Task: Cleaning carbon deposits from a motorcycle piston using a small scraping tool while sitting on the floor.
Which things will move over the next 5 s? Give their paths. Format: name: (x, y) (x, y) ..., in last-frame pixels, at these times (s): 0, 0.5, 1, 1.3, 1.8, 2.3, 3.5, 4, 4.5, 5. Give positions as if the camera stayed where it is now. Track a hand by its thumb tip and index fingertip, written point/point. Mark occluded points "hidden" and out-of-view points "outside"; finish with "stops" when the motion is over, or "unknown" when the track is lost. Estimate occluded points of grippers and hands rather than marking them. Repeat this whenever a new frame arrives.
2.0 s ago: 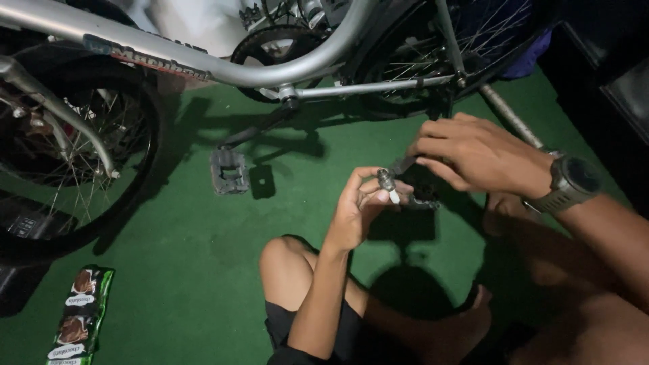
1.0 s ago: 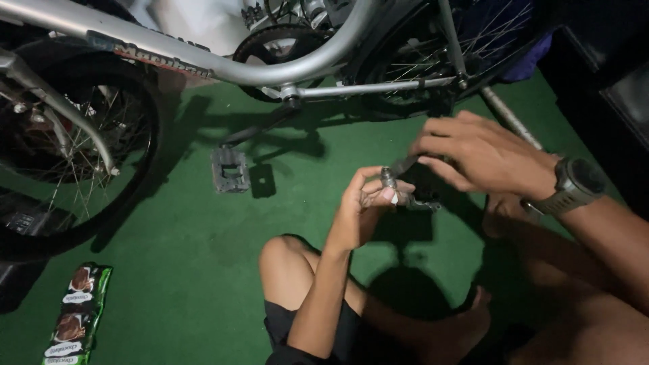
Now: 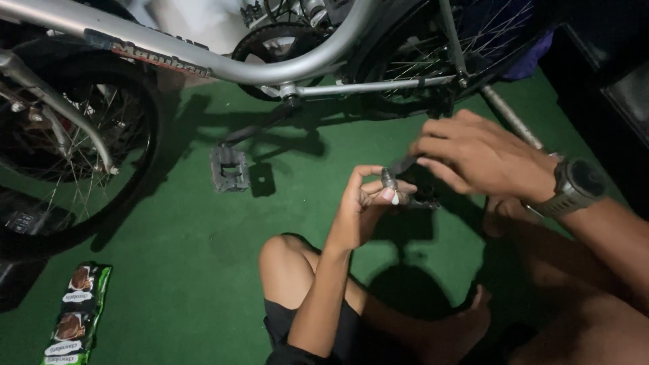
dark folded sandpaper strip: (405, 165) (400, 169) (399, 169) (401, 167) (403, 169) (400, 170) (404, 163) (395, 176) (407, 162) (398, 177)
right hand: (422, 166)/(412, 156) (422, 166)/(415, 159) (422, 168)/(409, 160) (421, 167)/(411, 159) (422, 165)/(411, 160) (421, 169)/(409, 162) (425, 162)/(419, 152) (417, 175)/(405, 168) (426, 164)/(415, 153) (419, 175)/(409, 170)

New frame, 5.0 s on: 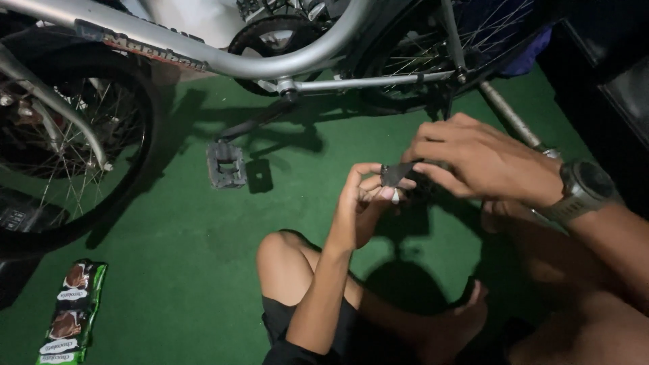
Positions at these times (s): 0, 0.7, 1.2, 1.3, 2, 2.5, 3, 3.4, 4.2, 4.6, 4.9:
dark folded sandpaper strip: (398, 172) (404, 162) (397, 170) (399, 167) (401, 162) (396, 169) (406, 157) (403, 158) (395, 171) stops
right hand: (418, 170)/(408, 166) (428, 158)/(417, 152) (419, 167)/(405, 159) (420, 162)/(404, 158) (423, 155)/(412, 151) (422, 160)/(406, 155) (434, 149)/(420, 144) (429, 149)/(414, 145) (418, 165)/(402, 158) (419, 167)/(406, 160) (417, 167)/(405, 164)

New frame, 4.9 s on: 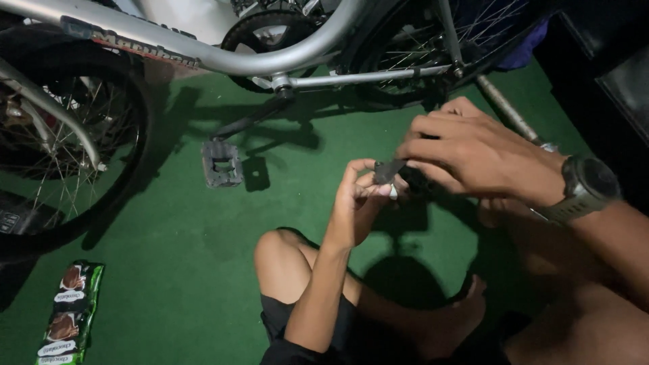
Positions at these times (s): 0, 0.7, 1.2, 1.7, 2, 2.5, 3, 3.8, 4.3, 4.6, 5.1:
dark folded sandpaper strip: (389, 170) (390, 170) (397, 155) (391, 167) (388, 168) (399, 152) (388, 169) (398, 153) (390, 169) (395, 159) (392, 166)
right hand: (414, 164)/(401, 160) (416, 162)/(401, 158) (425, 148)/(406, 145) (416, 160)/(402, 156) (414, 161)/(398, 158) (426, 146)/(412, 140) (415, 163)/(398, 157) (424, 146)/(410, 140) (413, 162)/(395, 157) (420, 154)/(404, 150) (421, 157)/(401, 154)

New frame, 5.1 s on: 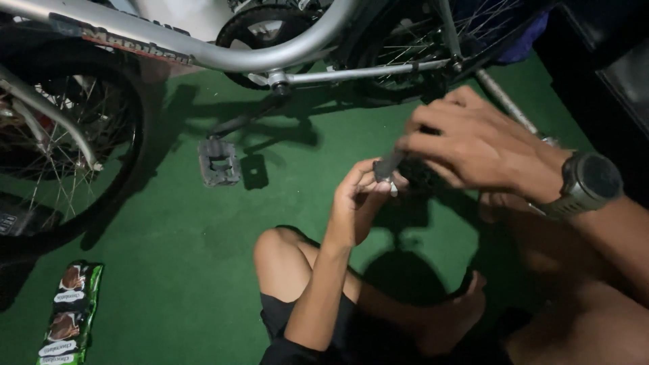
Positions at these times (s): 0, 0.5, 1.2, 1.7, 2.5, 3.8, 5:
dark folded sandpaper strip: (389, 163) (388, 162) (389, 164) (394, 161) (404, 150) (407, 152) (391, 157)
right hand: (419, 153)/(399, 150) (423, 151)/(404, 145) (423, 156)/(401, 146) (424, 150)/(406, 146) (437, 147)/(423, 139) (443, 145)/(426, 139) (423, 147)/(404, 153)

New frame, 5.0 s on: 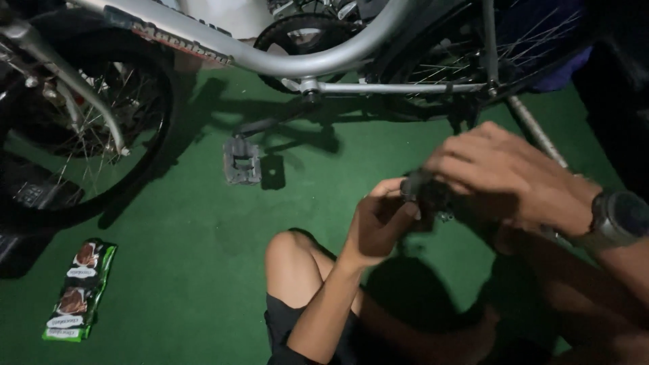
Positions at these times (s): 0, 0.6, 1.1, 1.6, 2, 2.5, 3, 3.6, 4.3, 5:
spark plug: (409, 193) (413, 189) (411, 192) (413, 201) (416, 207) (409, 199) (409, 199) (408, 194) (411, 200) (409, 200)
dark folded sandpaper strip: (417, 180) (421, 180) (429, 170) (418, 192) (422, 198) (434, 177) (417, 194) (434, 181) (424, 189) (421, 187)
left hand: (413, 207)/(416, 185) (413, 204)/(406, 185) (412, 206)/(406, 185) (410, 208)/(401, 190) (416, 214)/(424, 193) (410, 213)/(416, 192) (411, 209)/(406, 191) (408, 207)/(407, 190) (413, 212)/(408, 193) (411, 209)/(407, 186)
right hand: (452, 174)/(431, 178) (451, 183)/(428, 182) (451, 171)/(443, 161) (437, 195)/(423, 186) (448, 199)/(435, 188) (456, 180)/(442, 169) (444, 196)/(429, 183) (462, 188)/(448, 172) (454, 192)/(440, 178) (452, 190)/(438, 177)

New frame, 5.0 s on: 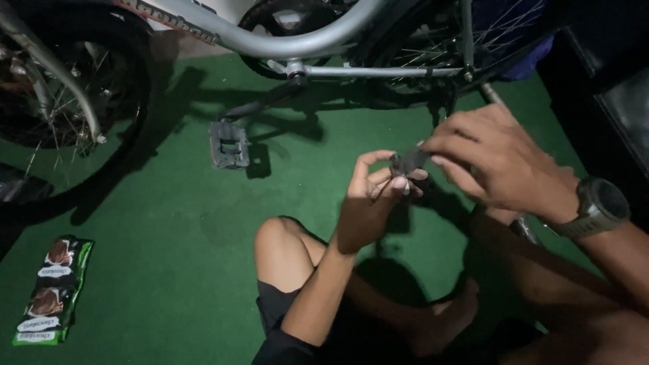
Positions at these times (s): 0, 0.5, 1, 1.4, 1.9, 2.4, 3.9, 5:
dark folded sandpaper strip: (411, 160) (419, 153) (409, 163) (404, 165) (420, 148) (403, 166) (418, 150) (414, 166)
right hand: (439, 161)/(426, 149) (451, 151)/(431, 141) (442, 161)/(424, 151) (433, 167)/(417, 153) (450, 153)/(434, 135) (432, 166)/(415, 155) (445, 152)/(435, 136) (447, 166)/(427, 153)

